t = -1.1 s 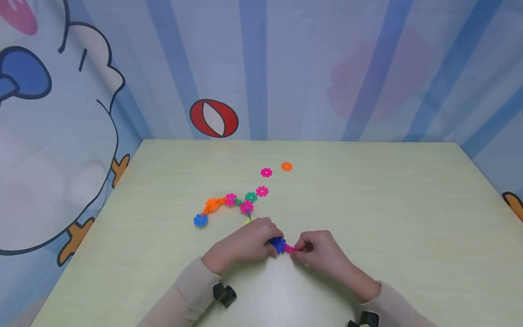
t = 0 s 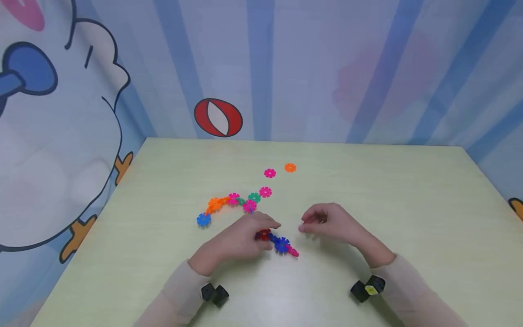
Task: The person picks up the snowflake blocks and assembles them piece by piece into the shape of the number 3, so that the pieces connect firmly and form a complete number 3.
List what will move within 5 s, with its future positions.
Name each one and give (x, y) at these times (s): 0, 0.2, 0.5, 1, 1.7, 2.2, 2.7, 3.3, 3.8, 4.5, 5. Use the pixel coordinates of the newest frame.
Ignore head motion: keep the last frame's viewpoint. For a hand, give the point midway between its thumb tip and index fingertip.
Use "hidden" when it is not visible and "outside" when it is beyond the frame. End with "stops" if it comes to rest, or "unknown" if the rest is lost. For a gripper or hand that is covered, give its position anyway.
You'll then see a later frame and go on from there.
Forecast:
orange snowflake block: (290, 168) (290, 168) (290, 168) (291, 167) (293, 171) (302, 189) (310, 223) (315, 252) (310, 257) (307, 257) (314, 257)
left hand: (274, 231) (265, 227) (247, 226) (242, 231) (245, 234) (246, 234) (251, 225) (281, 229) (291, 236) (287, 240) (285, 240)
right hand: (297, 221) (299, 200) (294, 172) (288, 165) (289, 171) (298, 186) (304, 215) (310, 241) (307, 246) stops

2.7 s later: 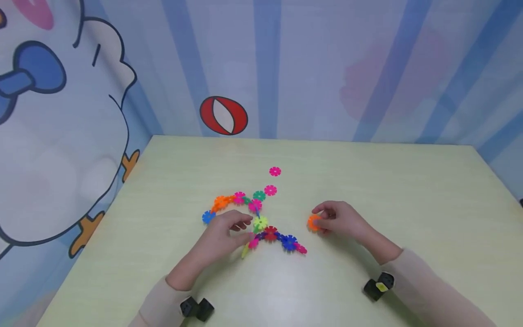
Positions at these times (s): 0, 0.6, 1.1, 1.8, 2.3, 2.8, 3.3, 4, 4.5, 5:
orange snowflake block: (315, 223) (320, 252) (315, 257) (311, 256) (319, 257) (325, 260) (321, 253) (317, 245) stops
left hand: (255, 223) (285, 228) (295, 236) (291, 239) (290, 239) (291, 238) (288, 237) (292, 240) stops
right hand: (309, 214) (315, 241) (311, 246) (307, 245) (311, 245) (309, 244) (302, 239) (294, 239) (292, 240) (299, 243)

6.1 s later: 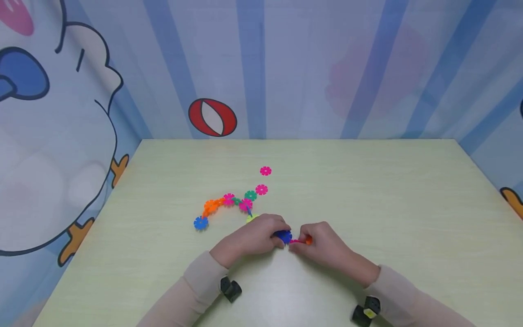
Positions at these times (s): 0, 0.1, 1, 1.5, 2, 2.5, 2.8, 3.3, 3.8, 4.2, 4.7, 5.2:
pink snowflake block: (296, 241) (296, 241) (293, 242) (293, 241) (292, 240) (292, 237) stops
orange snowflake block: (309, 241) (309, 241) (306, 245) (304, 243) (302, 242) (300, 242) (300, 241) (315, 242) (308, 241) (302, 242) (296, 246) (293, 246)
left hand: (285, 234) (286, 233) (287, 231) (287, 230) (287, 230) (287, 231) (287, 231) (284, 225) (285, 220) (288, 225) stops
right hand: (293, 242) (293, 242) (292, 242) (292, 242) (292, 240) (291, 240) (290, 238) (303, 228) (302, 230) (299, 234) (294, 237) (292, 237)

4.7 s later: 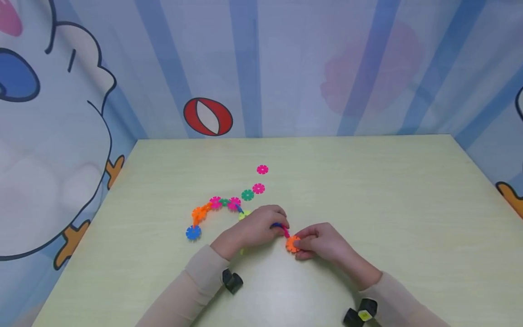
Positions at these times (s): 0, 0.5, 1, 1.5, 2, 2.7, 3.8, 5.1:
multicolored snowflake block chain: (245, 215) (246, 216) (245, 217) (244, 220) (244, 220) (243, 221) (242, 229) (255, 241)
pink snowflake block: (286, 233) (286, 233) (286, 234) (285, 236) (284, 233) (283, 233) (284, 224) (278, 208)
orange snowflake block: (293, 244) (291, 244) (290, 245) (289, 245) (289, 243) (289, 243) (293, 228) (287, 206)
pink snowflake block: (258, 188) (258, 188) (258, 188) (258, 188) (258, 188) (258, 188) (272, 189) (310, 194)
left hand: (283, 226) (283, 228) (283, 228) (283, 229) (262, 208) (227, 202) (215, 223) (238, 253)
right hand: (292, 236) (289, 235) (289, 236) (288, 235) (287, 233) (270, 186) (270, 188) (307, 192)

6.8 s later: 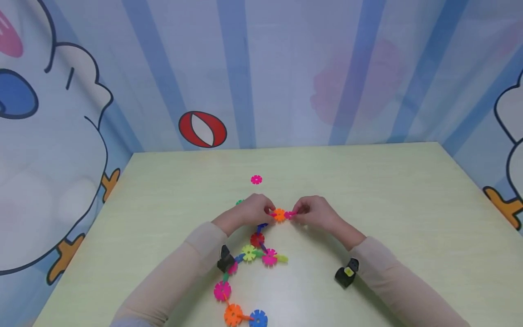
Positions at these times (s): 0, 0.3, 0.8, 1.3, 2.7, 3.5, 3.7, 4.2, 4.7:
left hand: (274, 212) (272, 213) (270, 212) (270, 214) (234, 194) (245, 199) stops

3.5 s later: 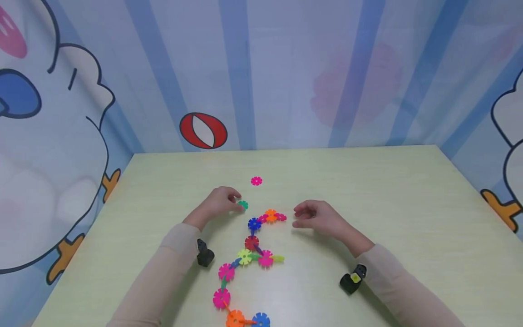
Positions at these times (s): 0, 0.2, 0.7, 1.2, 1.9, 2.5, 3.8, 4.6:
green snowflake block: (242, 205) (242, 204) (242, 206) (242, 204) (254, 200) (260, 210) (262, 202) (263, 204)
left hand: (245, 200) (245, 201) (245, 203) (244, 200) (254, 194) (258, 202) (259, 196) (260, 197)

